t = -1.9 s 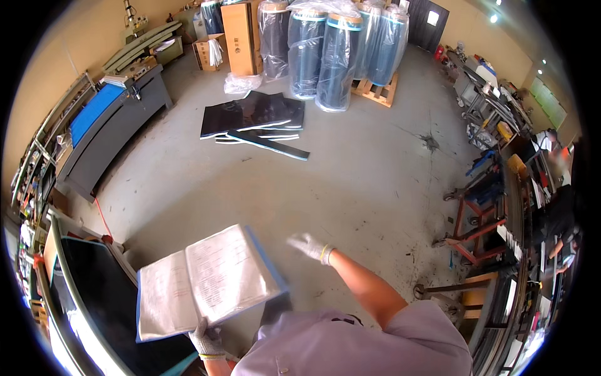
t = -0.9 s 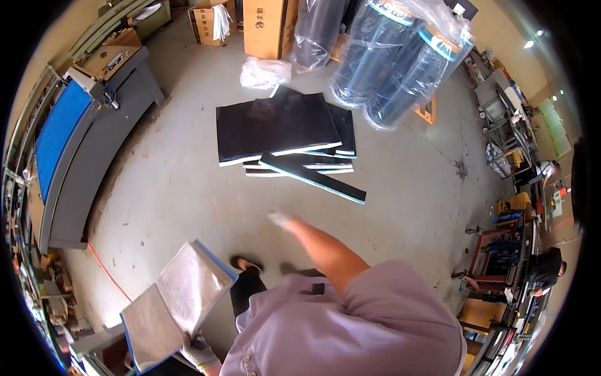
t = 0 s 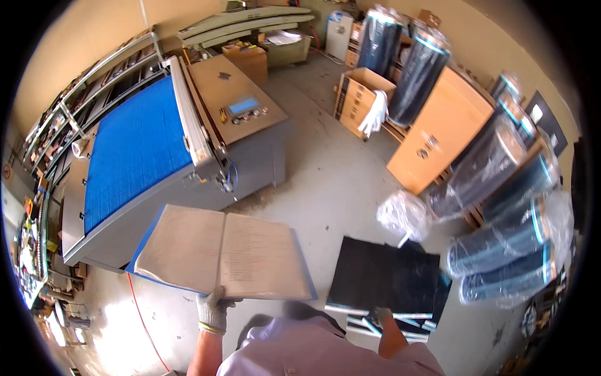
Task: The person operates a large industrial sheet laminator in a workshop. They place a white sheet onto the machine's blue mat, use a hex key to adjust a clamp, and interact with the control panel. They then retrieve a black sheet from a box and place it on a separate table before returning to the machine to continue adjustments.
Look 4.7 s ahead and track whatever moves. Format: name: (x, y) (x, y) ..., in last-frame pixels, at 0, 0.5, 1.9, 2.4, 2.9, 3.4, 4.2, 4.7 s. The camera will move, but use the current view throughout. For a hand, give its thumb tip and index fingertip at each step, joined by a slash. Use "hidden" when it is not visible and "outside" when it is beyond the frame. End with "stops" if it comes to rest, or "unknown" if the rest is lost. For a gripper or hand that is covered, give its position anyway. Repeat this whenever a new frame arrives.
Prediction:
open blue binder with paper pages: (222, 254) (193, 115) (234, 86) stops
metal hex key: hidden hidden (270, 102) (256, 120) (235, 152) (233, 150) (232, 138) (235, 141)
long metal guard cover: (204, 105) (204, 105) (204, 105) (204, 105) (204, 105) (206, 97) (238, 72) (242, 69)
left hand: (223, 286)/(224, 279) (190, 135)/(188, 136) (242, 110)/(245, 115) (248, 100)/(251, 101) (240, 154)/(228, 152) (236, 149)/(234, 155) (238, 132)/(242, 136) (227, 146)/(230, 144)
right hand: (374, 317)/(375, 315) (292, 160)/(292, 161) (280, 101)/(279, 100) (259, 104)/(255, 104) (233, 150)/(233, 154) (223, 159)/(232, 162) (296, 88)/(295, 83) (240, 141)/(240, 148)

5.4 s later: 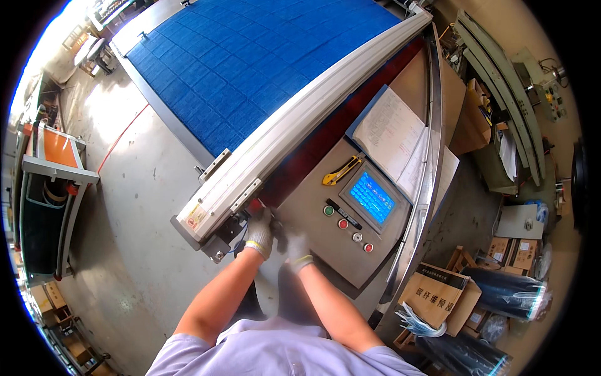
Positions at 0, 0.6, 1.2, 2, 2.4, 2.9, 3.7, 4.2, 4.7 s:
metal hex key: (276, 222) (271, 220) (273, 222) (283, 210) (275, 223) (271, 229) hidden hidden hidden
left hand: (265, 209)/(272, 211) (262, 213)/(268, 214) (259, 209)/(265, 210) (273, 197)/(278, 200) (265, 212)/(271, 217) (257, 216)/(262, 218) (250, 233)/(255, 232) (243, 245)/(249, 246) (239, 244)/(246, 244)
right hand: (283, 224)/(280, 222) (279, 226)/(271, 218) (277, 227)/(275, 221) (284, 220)/(282, 211) (285, 229)/(285, 234) (279, 228)/(275, 231) (265, 213)/(265, 218) (254, 214)/(256, 217) (260, 211)/(261, 216)

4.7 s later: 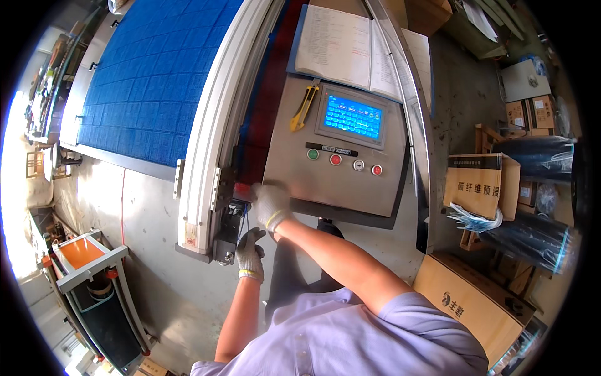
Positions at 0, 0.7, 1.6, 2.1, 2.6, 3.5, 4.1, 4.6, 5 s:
metal hex key: hidden hidden (288, 164) (288, 164) (288, 164) (281, 146) (276, 142) (244, 131) (250, 137)
left hand: (251, 232)/(258, 229) (254, 230)/(261, 227) (253, 239)/(261, 236) (253, 239)/(262, 241) (259, 239)/(265, 237) (270, 165)/(262, 167) (264, 164)/(256, 166) (242, 145)/(233, 140) (244, 149)/(240, 147)
right hand: (252, 193)/(256, 196) (258, 184)/(262, 187) (236, 190)/(237, 184) (226, 208)/(235, 202) (243, 220)/(248, 222) (352, 200)/(358, 205) stops

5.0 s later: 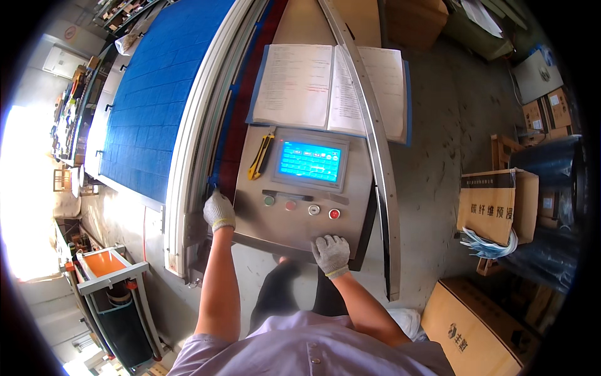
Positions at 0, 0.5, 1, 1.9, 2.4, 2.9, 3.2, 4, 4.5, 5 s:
metal hex key: (215, 188) (181, 187) (152, 186) (171, 179) (170, 177) (169, 175) (182, 176) (170, 167) (169, 169) (178, 159)
left hand: (220, 195)/(218, 191) (225, 206)/(218, 193) (157, 190)/(160, 186) (176, 174)/(182, 172) (203, 168)/(208, 165) (175, 170)/(179, 168) (189, 171)/(194, 170) (174, 166)/(177, 163) (175, 172)/(178, 168) (181, 162)/(185, 160)
right hand: (314, 242)/(320, 246) (318, 240)/(325, 243) (327, 235)/(333, 240) (343, 236)/(346, 243) (352, 238)/(355, 244) (346, 237)/(350, 244) (348, 236)/(351, 243) (347, 235)/(351, 242) (347, 235)/(352, 242) (183, 141)/(187, 139)

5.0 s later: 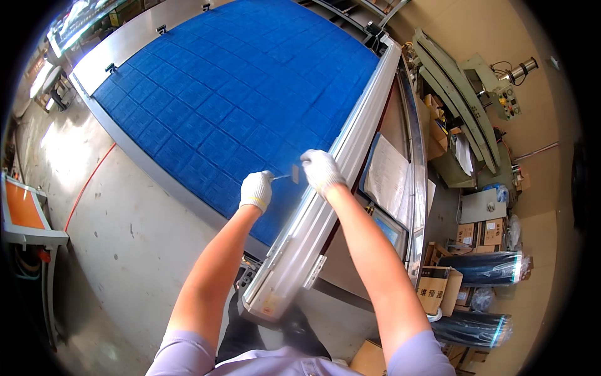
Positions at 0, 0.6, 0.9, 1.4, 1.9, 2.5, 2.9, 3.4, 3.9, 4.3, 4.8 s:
metal hex key: (281, 177) (269, 175) (262, 174) (339, 298) (346, 256) stops
small steel blade: (295, 174) (298, 157) (299, 147) (387, 270) (389, 291) (394, 293) (405, 302) (429, 317) (451, 307) (456, 277) (462, 249)
dark rectangular sharpening stone: hidden hidden hidden hidden hidden (420, 157) (420, 157) (420, 157) (420, 157) (420, 157) (397, 143)
left hand: (266, 178)/(269, 177) (278, 180)/(281, 179) (249, 183)/(254, 178) (302, 312)/(308, 295) (332, 260)/(325, 255) (353, 285)/(352, 279) (351, 292)/(358, 280) (365, 288)/(376, 274) (405, 282)/(408, 271) (424, 235)/(431, 221) (399, 145)/(393, 147)
right hand: (307, 166)/(305, 166) (299, 167)/(300, 167) (308, 149)/(311, 151) (395, 266)/(394, 264) (398, 292)/(396, 291) (404, 293)/(401, 293) (416, 308)/(414, 303) (438, 323)/(438, 315) (460, 310)/(458, 304) (463, 277)/(461, 275) (468, 243)/(465, 245)

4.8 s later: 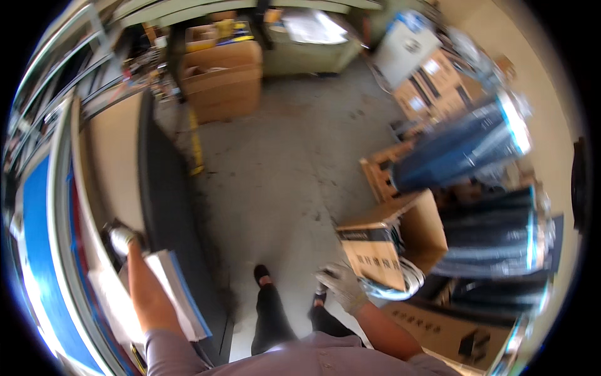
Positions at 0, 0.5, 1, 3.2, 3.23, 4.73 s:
small steel blade: (325, 273) (388, 251) hidden outside outside hidden
dark rectangular sharpening stone: (115, 228) (374, 249) (449, 257) outside outside (454, 315)
left hand: (120, 222)/(122, 230) (367, 249)/(368, 242) (448, 257)/(441, 259) outside outside (459, 311)/(447, 316)
right hand: (319, 273)/(316, 277) (394, 253)/(384, 251) (456, 266)/(451, 265) outside outside (448, 322)/(443, 321)

